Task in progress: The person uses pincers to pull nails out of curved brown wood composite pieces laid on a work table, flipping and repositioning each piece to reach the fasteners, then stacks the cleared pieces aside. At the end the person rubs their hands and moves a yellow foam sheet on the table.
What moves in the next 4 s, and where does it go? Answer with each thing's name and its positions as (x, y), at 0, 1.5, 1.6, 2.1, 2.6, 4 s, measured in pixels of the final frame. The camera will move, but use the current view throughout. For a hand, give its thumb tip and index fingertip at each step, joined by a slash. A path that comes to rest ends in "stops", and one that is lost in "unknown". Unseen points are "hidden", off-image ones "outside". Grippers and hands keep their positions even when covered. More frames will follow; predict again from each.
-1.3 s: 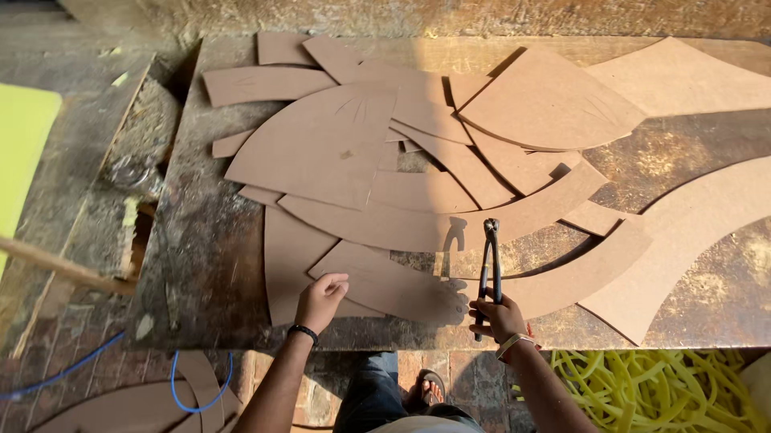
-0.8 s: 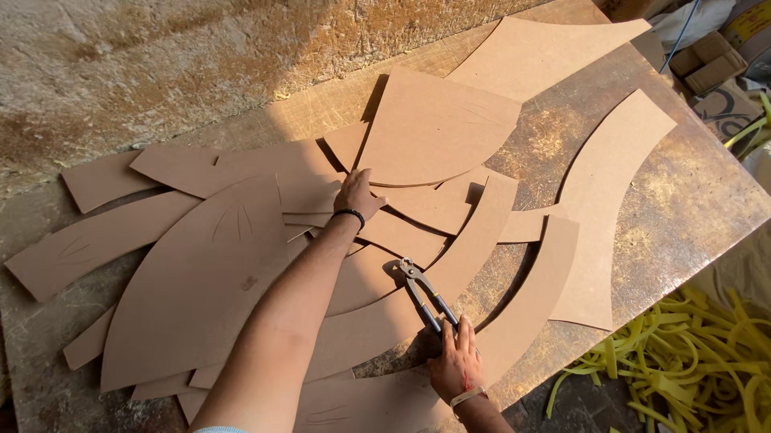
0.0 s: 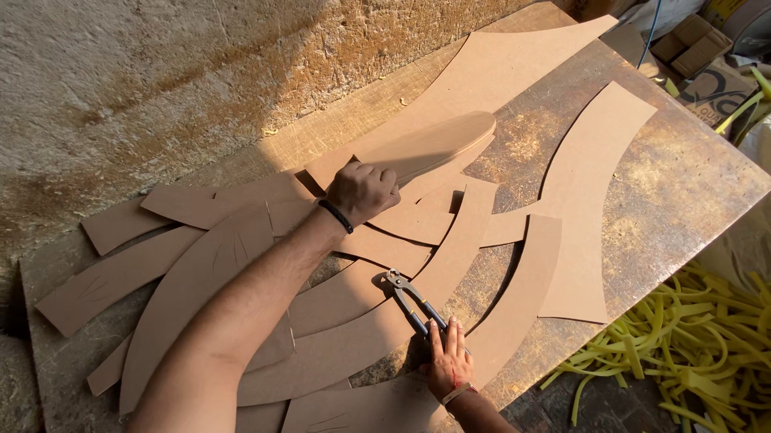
black metal pincers: (410, 298) hidden hidden hidden hidden (441, 339)
plain fan-shaped brown board: (431, 156) (365, 314) (364, 314) (353, 307) (360, 311) (465, 248)
fan-shaped brown board with pencil marks: (428, 144) (354, 304) (353, 304) (344, 295) (353, 288) (270, 268)
left hand: (389, 184)/(378, 187) outside/(382, 388) outside/(380, 391) outside/(368, 393) (351, 420)/(349, 404) (292, 321)/(298, 290)
right hand: (432, 366)/(435, 320) (384, 426)/(375, 360) (382, 431)/(376, 363) (382, 427)/(371, 370) (368, 416)/(362, 385) (574, 320)/(559, 304)

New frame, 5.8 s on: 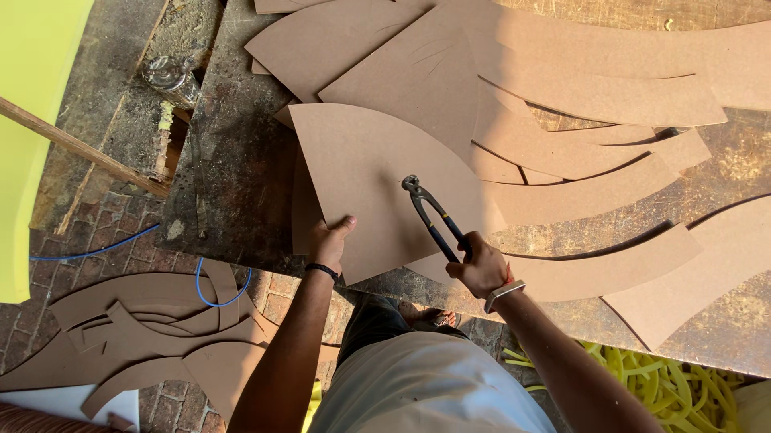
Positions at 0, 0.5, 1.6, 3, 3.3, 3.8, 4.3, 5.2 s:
black metal pincers: (431, 213) (430, 209) (427, 211) (535, 254) (530, 260) (561, 250) (477, 212) (455, 252)
plain fan-shaped brown board: (383, 183) (388, 186) (384, 184) (423, 166) (472, 123) (430, 195) (456, 220) (456, 220)
left hand: (353, 218)/(350, 216) (359, 219)/(352, 220) (360, 220)/(355, 220) (397, 187)/(400, 168) (480, 110)/(443, 98) (391, 213)/(411, 225) (385, 236)/(384, 234) (407, 272)/(419, 204)
right hand: (452, 271)/(465, 250) (445, 266)/(463, 247) (453, 264)/(468, 244) (502, 308)/(492, 288) (490, 304)/(492, 274) (569, 301)/(568, 280) (520, 241)/(515, 214) (440, 277)/(424, 276)

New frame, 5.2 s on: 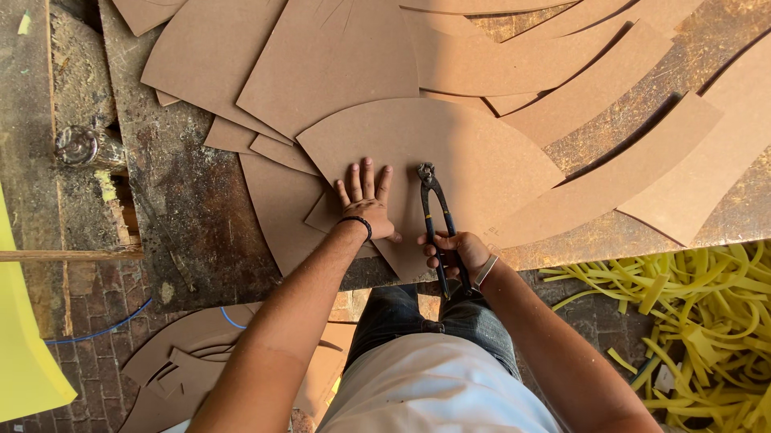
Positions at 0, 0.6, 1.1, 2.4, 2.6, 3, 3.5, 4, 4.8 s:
black metal pincers: (435, 208) (438, 211) (438, 214) (464, 237) (476, 219) (474, 205) (471, 200) (464, 187) (460, 186)
left hand: (398, 242)/(386, 165) (397, 239)/(386, 162) (398, 239)/(386, 161) (417, 248)/(403, 172) (417, 249)/(405, 171) (416, 247)/(405, 168) (408, 244)/(399, 164) (404, 239)/(393, 160) (404, 236)/(393, 157)
right hand: (433, 235)/(417, 240) (444, 245)/(443, 249) (448, 232)/(430, 236) (468, 277)/(467, 275) (492, 261)/(496, 246) (489, 253)/(508, 226) (493, 239)/(509, 213) (488, 223)/(502, 197) (490, 225)/(497, 201)

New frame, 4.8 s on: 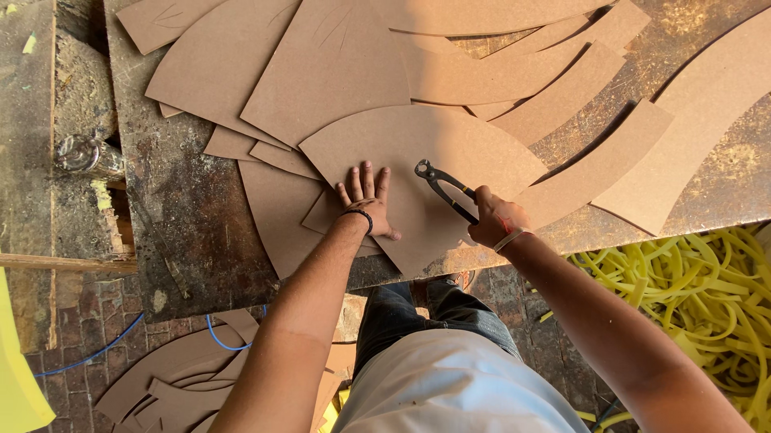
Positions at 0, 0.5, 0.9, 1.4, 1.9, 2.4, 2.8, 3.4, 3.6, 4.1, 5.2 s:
black metal pincers: (447, 190) (494, 193) (543, 212) (542, 221) (474, 208) (497, 205) (462, 216) (374, 216) (350, 239) (289, 240) (36, 203)
plain fan-shaped brown board: (417, 178) (417, 179) (419, 171) (431, 127) (415, 140) (433, 142) (389, 149) (231, 333) (220, 384) (249, 411) (249, 411)
left hand: (397, 240)/(385, 166) (388, 275)/(409, 229) (405, 268)/(427, 219) (457, 208)/(457, 189) (331, 68)/(336, 76) (375, 75)/(375, 84) (288, 104)/(294, 116) (172, 424)/(187, 409) outside/(242, 432) (286, 319)/(291, 302) (113, 257)/(94, 244)
right hand: (477, 225)/(482, 203) (481, 230)/(481, 206) (522, 239)/(517, 222) (520, 247)/(513, 230) (473, 238)/(458, 221) (506, 215)/(485, 221) (460, 255)/(452, 241) (398, 242)/(386, 231) (378, 260)/(369, 248) (311, 272)/(305, 252) (135, 226)/(140, 222)

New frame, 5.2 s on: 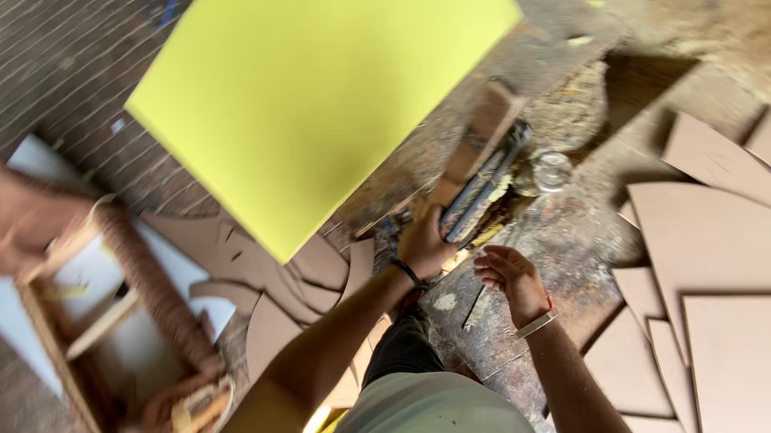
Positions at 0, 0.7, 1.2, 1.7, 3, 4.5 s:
black metal pincers: (484, 183) (473, 147) (505, 137) stops
fan-shaped brown board with pencil marks: (735, 361) (735, 361) (735, 361) (735, 361) outside outside
left hand: (450, 251)/(447, 224) (503, 200)/(490, 180) (525, 376)/(532, 368) outside/(572, 429) outside outside
right hand: (494, 257)/(488, 248) (506, 369)/(506, 362) outside outside outside outside

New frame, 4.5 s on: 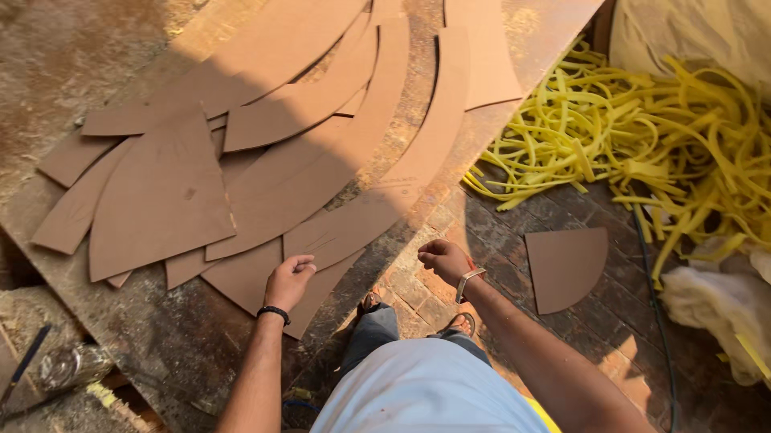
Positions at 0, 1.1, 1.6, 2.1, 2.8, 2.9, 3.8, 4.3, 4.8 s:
fan-shaped brown board with dark stain: (163, 198) (252, 168) (644, 296) (623, 300) (552, 265) stops
tapered curved brown strip: (307, 106) (307, 106) (307, 106) (307, 106) (307, 106) (307, 106) (307, 106) (307, 106) (294, 93)
left hand: (313, 265)/(310, 256) (227, 234)/(227, 225) (461, 280)/(466, 279) (478, 297)/(479, 294) (561, 373)/(562, 376) (547, 362)/(549, 366) (285, 268)/(289, 266) (277, 146)/(271, 138) (260, 128)/(241, 97)
right hand: (418, 253)/(418, 250) (319, 191)/(324, 195) (635, 361)/(635, 359) (597, 365)/(598, 371) outside outside (385, 227)/(388, 228) (395, 189)/(397, 192) (364, 191)/(367, 194)

